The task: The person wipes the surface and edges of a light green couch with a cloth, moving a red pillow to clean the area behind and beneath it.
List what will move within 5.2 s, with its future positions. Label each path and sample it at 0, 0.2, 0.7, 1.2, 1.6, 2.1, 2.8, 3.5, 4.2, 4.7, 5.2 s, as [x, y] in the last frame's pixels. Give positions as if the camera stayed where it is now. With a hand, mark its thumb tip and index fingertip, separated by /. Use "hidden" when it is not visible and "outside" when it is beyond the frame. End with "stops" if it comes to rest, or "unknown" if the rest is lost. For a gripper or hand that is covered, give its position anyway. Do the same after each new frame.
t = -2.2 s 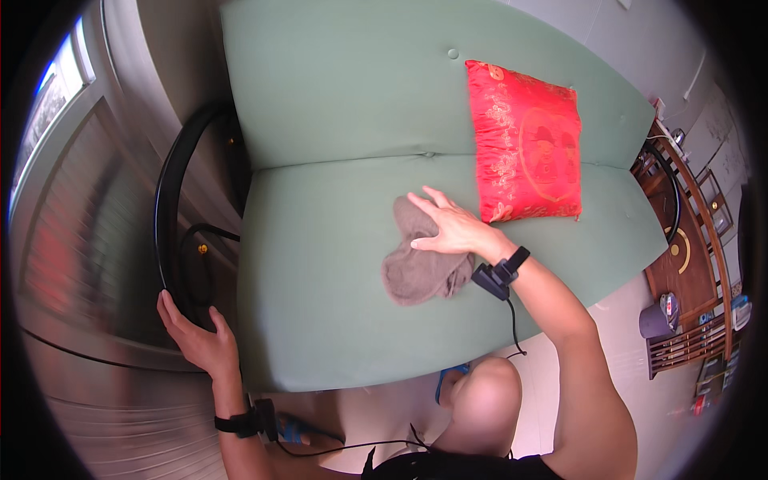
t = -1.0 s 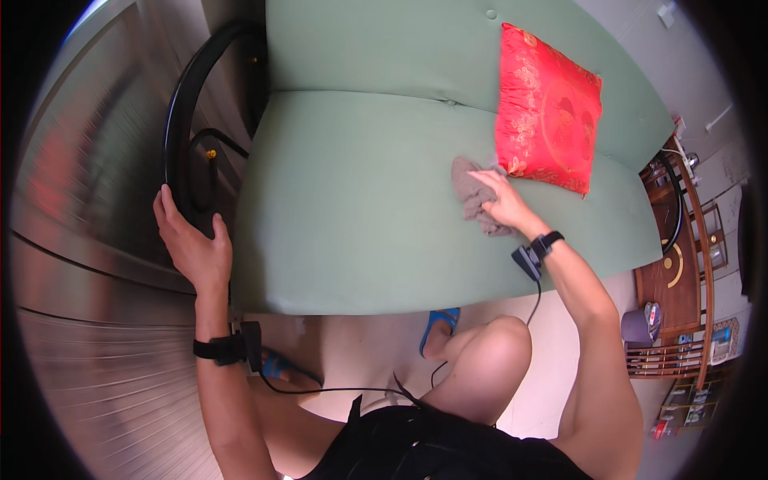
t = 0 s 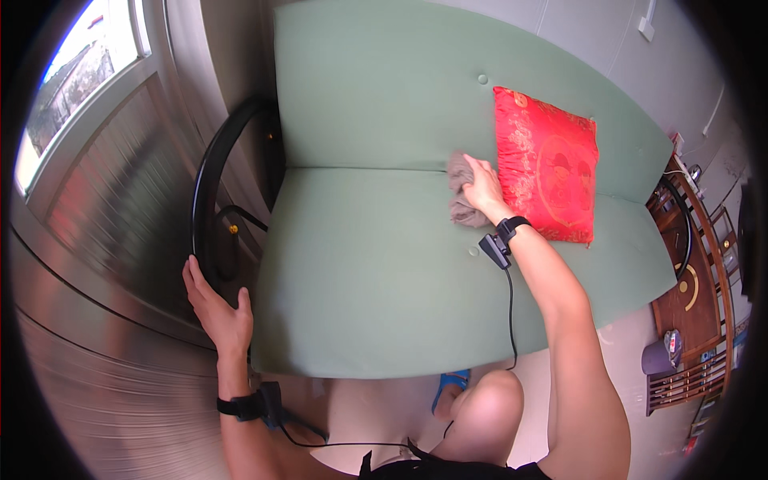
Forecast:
gray-brown cloth: [464, 191] [467, 199] [356, 87] [385, 158] [409, 134] [422, 137] [420, 81] [393, 161] [387, 166] [385, 164] [386, 160]
right hand: [468, 184]/[467, 154] [463, 192]/[478, 177] [375, 100]/[348, 78] [393, 167]/[371, 157] [426, 138]/[404, 115] [432, 152]/[422, 116] [415, 93]/[431, 59] [399, 173]/[379, 158] [397, 173]/[376, 157] [391, 170]/[375, 157] [390, 167]/[378, 156]

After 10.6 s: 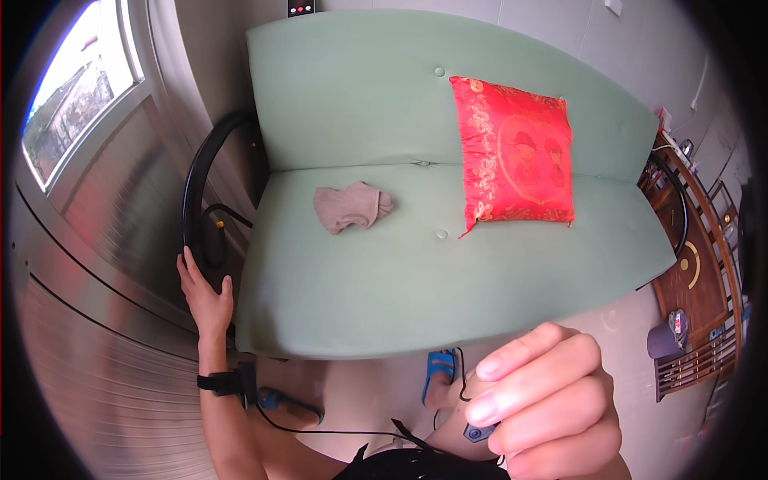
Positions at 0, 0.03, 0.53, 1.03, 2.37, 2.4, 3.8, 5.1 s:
left hand: [223, 278]/[186, 246] [222, 278]/[184, 246] [223, 277]/[186, 245] [221, 277]/[185, 246] [346, 344]/[338, 310] [346, 343]/[338, 310] [344, 341]/[336, 309] [338, 352]/[334, 318]
right hand: outside/[521, 455] outside/[522, 452] outside/[525, 450] outside/[509, 411] [443, 253]/[450, 235] [445, 253]/[453, 235] [519, 238]/[517, 231] [496, 199]/[510, 197]

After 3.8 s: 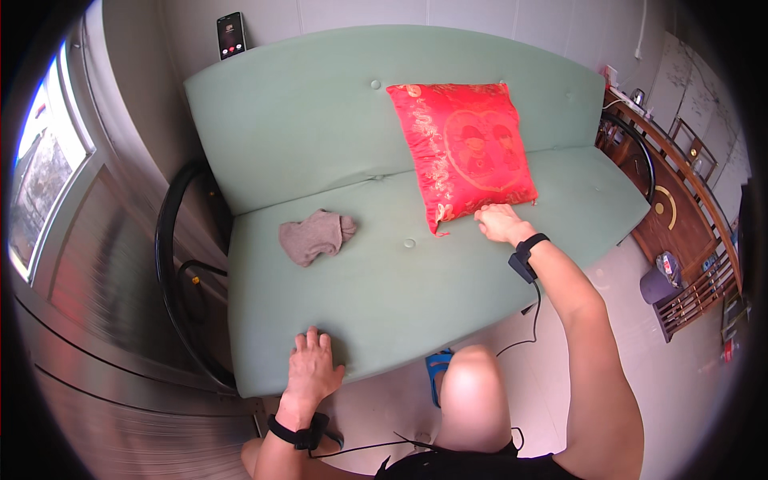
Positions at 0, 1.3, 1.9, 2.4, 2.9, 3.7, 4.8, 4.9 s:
gray-brown cloth: [316, 236] [316, 236] [316, 236] [316, 236] [309, 241] [300, 108] [294, 195] [308, 187]
red embroidered pillow: [466, 149] [456, 135] stops
left hand: [336, 369]/[321, 340] [334, 380]/[321, 349] [340, 375]/[326, 347] [351, 361]/[331, 338] [346, 343]/[328, 318] stops
right hand: [482, 229]/[478, 222] [451, 196]/[465, 191] [601, 262]/[614, 266] [376, 193]/[375, 176] [323, 253]/[305, 237] [298, 121]/[285, 92] [296, 209]/[276, 207] [313, 201]/[293, 199]

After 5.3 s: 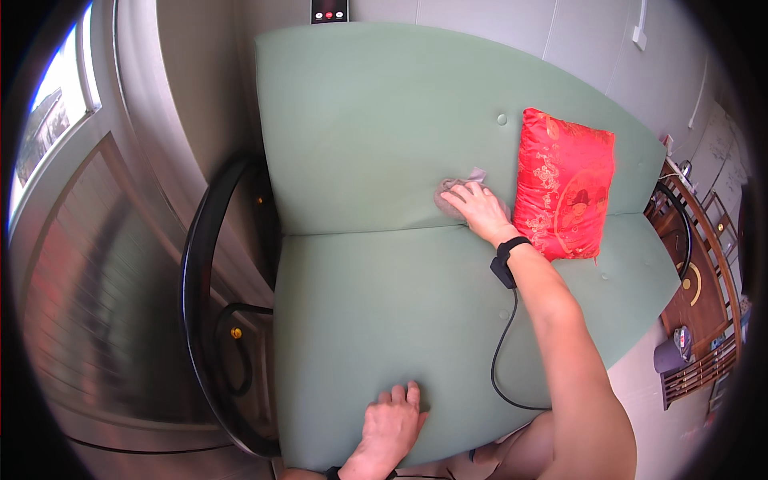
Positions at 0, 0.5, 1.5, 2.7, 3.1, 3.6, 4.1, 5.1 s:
gray-brown cloth: [463, 197] [468, 145] [330, 159] [366, 235] [472, 243] [480, 251] [480, 258] [480, 258]
left hand: [423, 414]/[409, 384] [417, 410]/[404, 383] [429, 417]/[422, 393] [432, 428]/[423, 395] [432, 427]/[423, 395] [429, 425]/[422, 394] [426, 426]/[418, 394] [424, 418]/[417, 391]
right hand: [468, 207]/[446, 190] [476, 146]/[457, 111] [307, 175]/[284, 162] [377, 245]/[362, 228] [480, 230]/[482, 220] [489, 251]/[478, 232] [481, 226]/[479, 224] [478, 227]/[472, 224]

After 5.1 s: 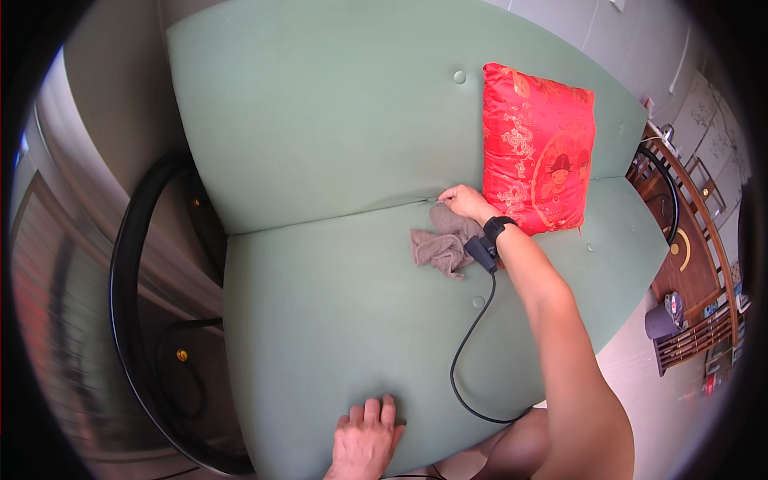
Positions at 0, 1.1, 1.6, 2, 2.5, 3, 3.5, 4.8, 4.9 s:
left hand: [399, 425]/[386, 398] [402, 427]/[389, 399] [400, 424]/[387, 401] [397, 422]/[384, 399] [382, 416]/[371, 392] [362, 400]/[359, 382] [365, 397]/[360, 380] [400, 420]/[386, 398] [403, 420]/[390, 397]
right hand: [445, 202]/[439, 199] [439, 200]/[443, 198] [442, 197]/[443, 198] [462, 210]/[457, 214] [607, 277]/[599, 280] [643, 358]/[637, 358] [629, 376]/[626, 376] [428, 234]/[435, 218] [430, 235]/[432, 218]

